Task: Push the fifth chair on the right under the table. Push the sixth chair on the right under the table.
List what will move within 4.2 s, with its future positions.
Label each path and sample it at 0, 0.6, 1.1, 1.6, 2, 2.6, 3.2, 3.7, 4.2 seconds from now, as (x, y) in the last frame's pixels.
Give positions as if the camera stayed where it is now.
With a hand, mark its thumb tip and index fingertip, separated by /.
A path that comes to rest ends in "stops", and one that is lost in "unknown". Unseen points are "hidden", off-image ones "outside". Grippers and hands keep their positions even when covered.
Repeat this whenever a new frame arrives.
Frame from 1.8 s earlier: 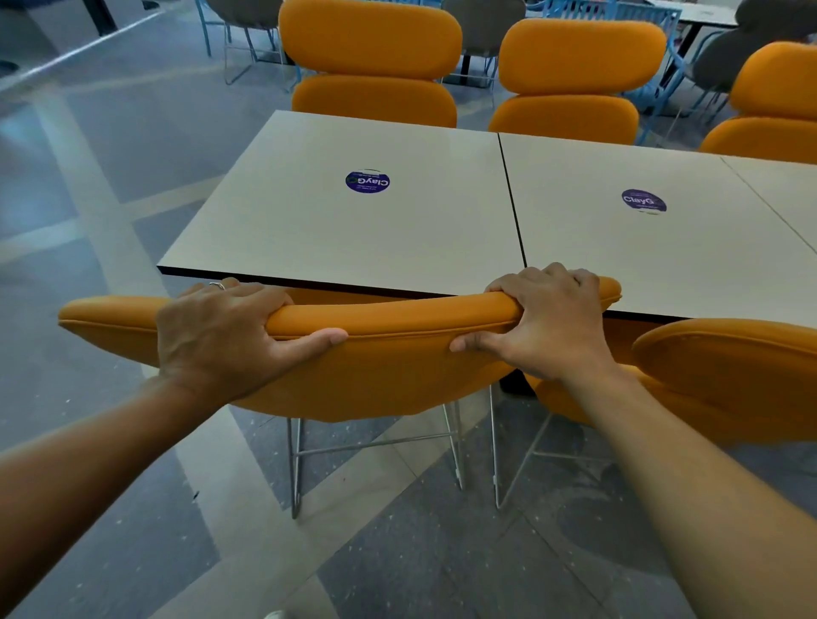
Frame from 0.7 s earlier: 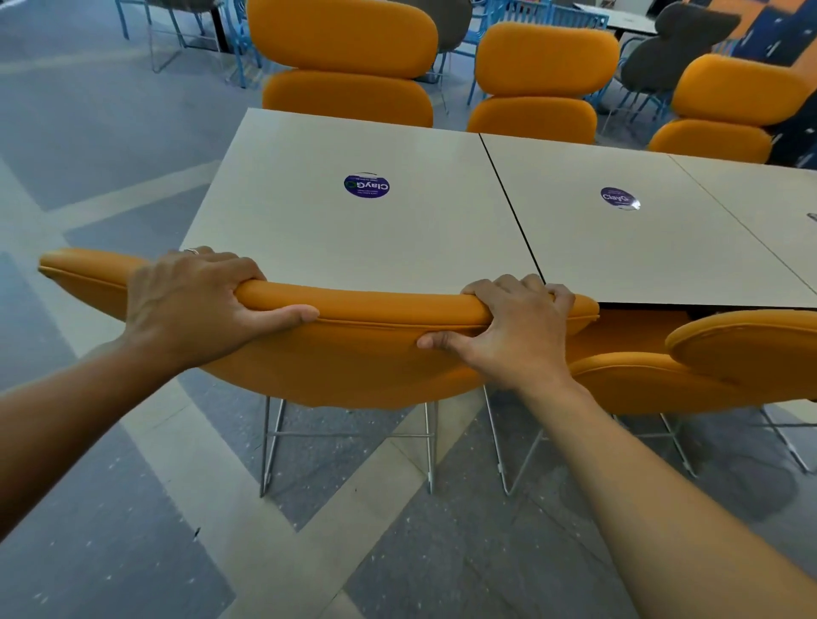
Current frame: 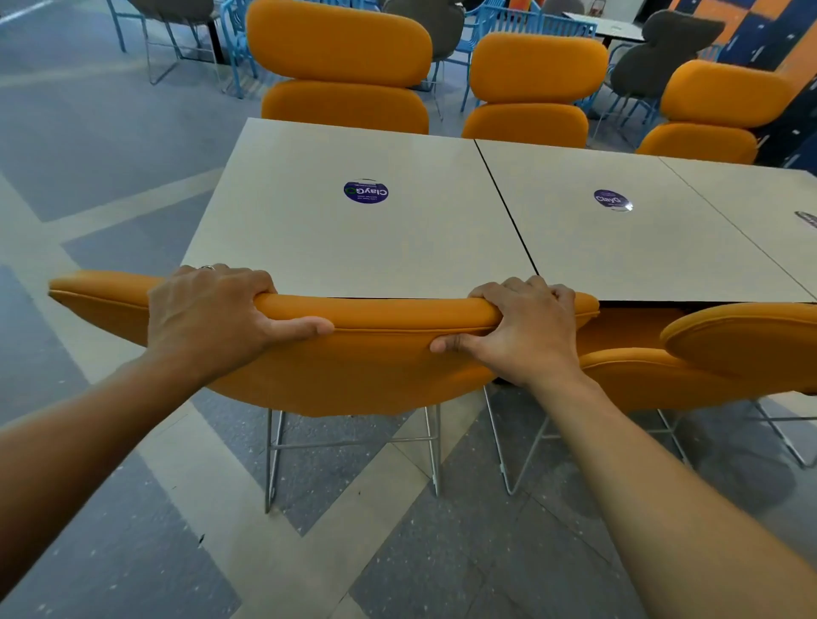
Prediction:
orange padded chair: (338, 361) (349, 361) (361, 367) (358, 364) (361, 361) (344, 383) stops
left hand: (326, 321)/(266, 303) (302, 329)/(242, 320) (336, 343)/(268, 330) (332, 338)/(275, 318) (290, 348)/(278, 306) (49, 277)/(55, 258) outside outside (24, 107)/(33, 108)
right hand: (435, 333)/(468, 303) (417, 345)/(455, 311) (445, 355)/(477, 313) (449, 354)/(479, 315) (445, 358)/(467, 310) (225, 265)/(246, 247) outside/(24, 192) (35, 180)/(62, 167) (85, 129)/(107, 125)

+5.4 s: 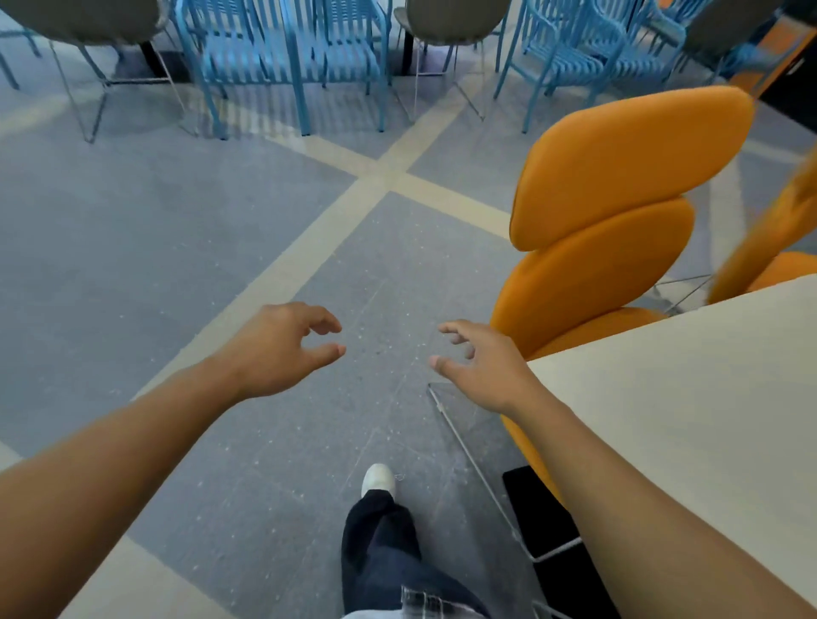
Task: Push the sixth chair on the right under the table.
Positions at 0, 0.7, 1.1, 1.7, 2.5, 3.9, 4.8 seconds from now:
left hand: (343, 346)/(340, 328) (379, 161)/(379, 158) (383, 104)/(388, 104) (472, 76)/(480, 79) (582, 71)/(597, 79) (634, 106)/(685, 121) (630, 119)/(682, 121)
right hand: (433, 356)/(440, 326) (422, 202)/(438, 190) (427, 150)/(451, 148) (491, 126)/(519, 127) (592, 78)/(628, 80) (625, 109)/(664, 114) (594, 126)/(628, 140)

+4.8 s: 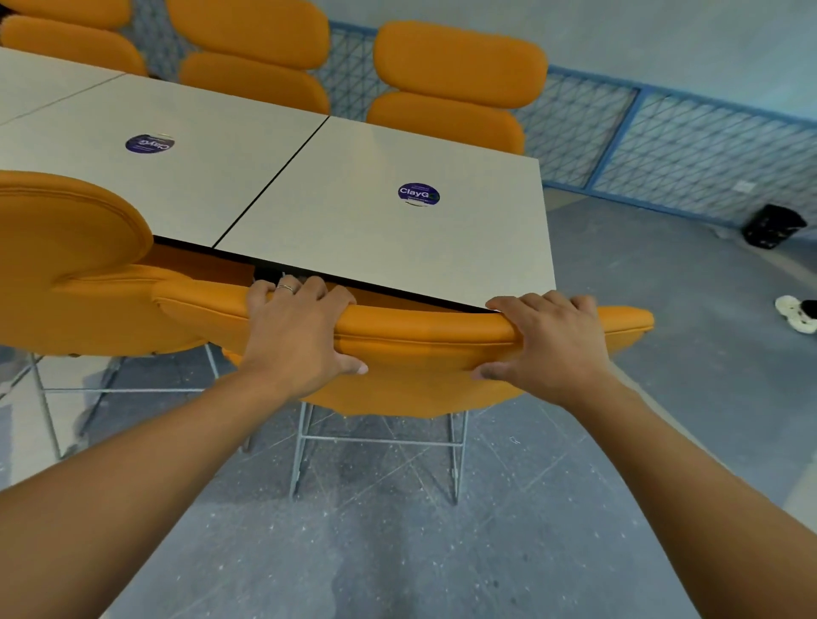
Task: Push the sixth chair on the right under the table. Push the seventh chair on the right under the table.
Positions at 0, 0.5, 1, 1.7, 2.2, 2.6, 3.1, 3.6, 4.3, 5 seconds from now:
orange padded chair: (408, 361) (409, 360) (389, 368) (352, 354) (347, 346) (362, 354) (364, 354) (353, 349) (362, 351) (362, 351)
left hand: (373, 367)/(348, 303) (373, 368)/(347, 309) (334, 374)/(315, 316) (266, 341)/(262, 283) (227, 324)/(223, 275) (262, 347)/(233, 303) (258, 336)/(228, 293) (243, 328)/(227, 285) (240, 332)/(238, 264) (111, 307)/(111, 281)
right hand: (470, 370)/(490, 304) (494, 373)/(535, 334) (458, 387)/(512, 350) (378, 366)/(442, 337) (330, 345)/(391, 310) (361, 359)/(418, 319) (359, 350)/(417, 313) (346, 345)/(404, 308) (356, 353)/(414, 312) (236, 296)/(252, 287)

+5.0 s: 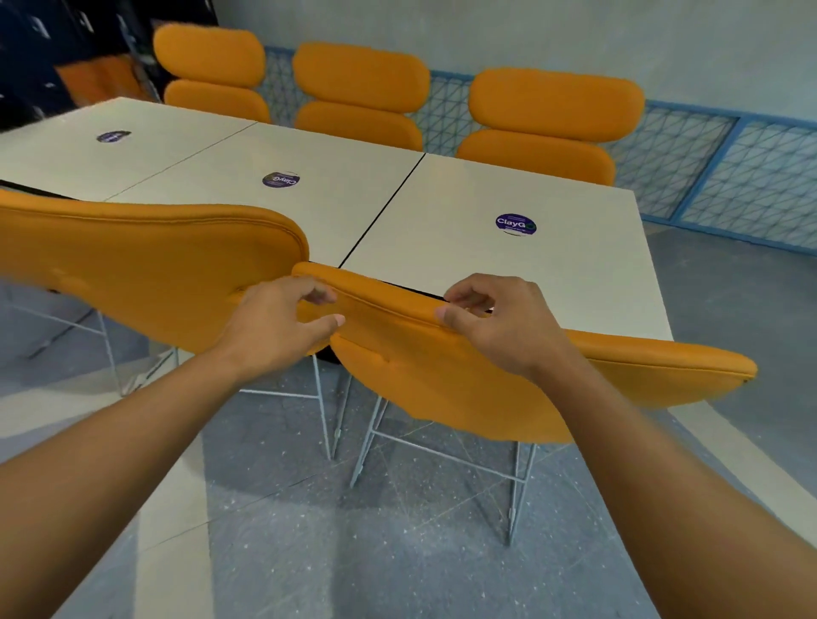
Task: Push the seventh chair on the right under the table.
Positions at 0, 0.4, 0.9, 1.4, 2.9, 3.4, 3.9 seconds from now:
orange padded chair: (160, 271) (160, 271) (160, 271) (160, 271) (115, 256) (87, 238) (55, 228)
left hand: (342, 312)/(337, 293) (180, 321)/(176, 302) outside outside (23, 228)/(39, 206) (3, 208)/(33, 188) outside/(2, 184)
right hand: (438, 309)/(443, 302) (284, 309)/(292, 304) (98, 282)/(117, 267) (64, 184)/(108, 174) (102, 221)/(188, 215) (48, 204)/(161, 212) (29, 206)/(124, 216)

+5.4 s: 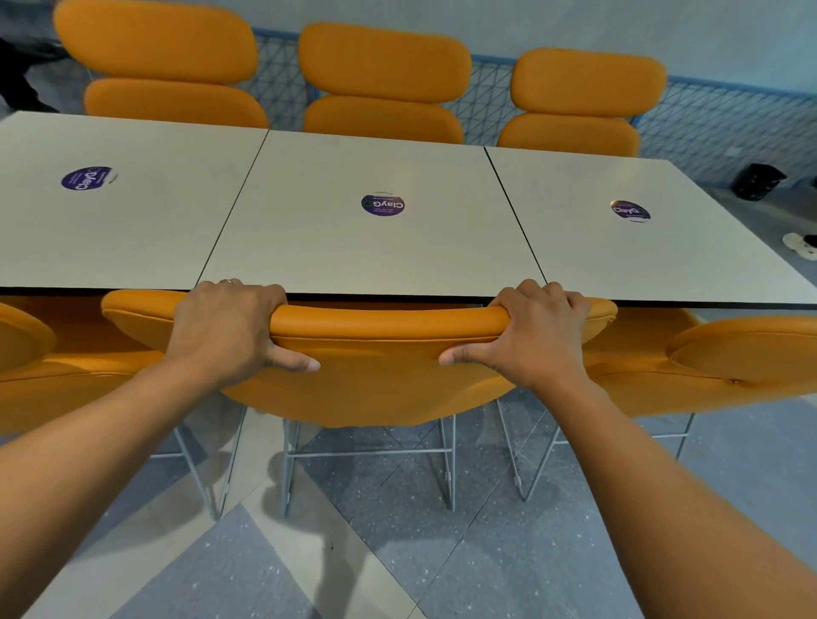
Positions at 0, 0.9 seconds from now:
orange padded chair: (364, 364) (383, 375)
left hand: (323, 365)/(279, 321) (329, 290)/(302, 261)
right hand: (442, 349)/(495, 314) (444, 296)/(467, 279)

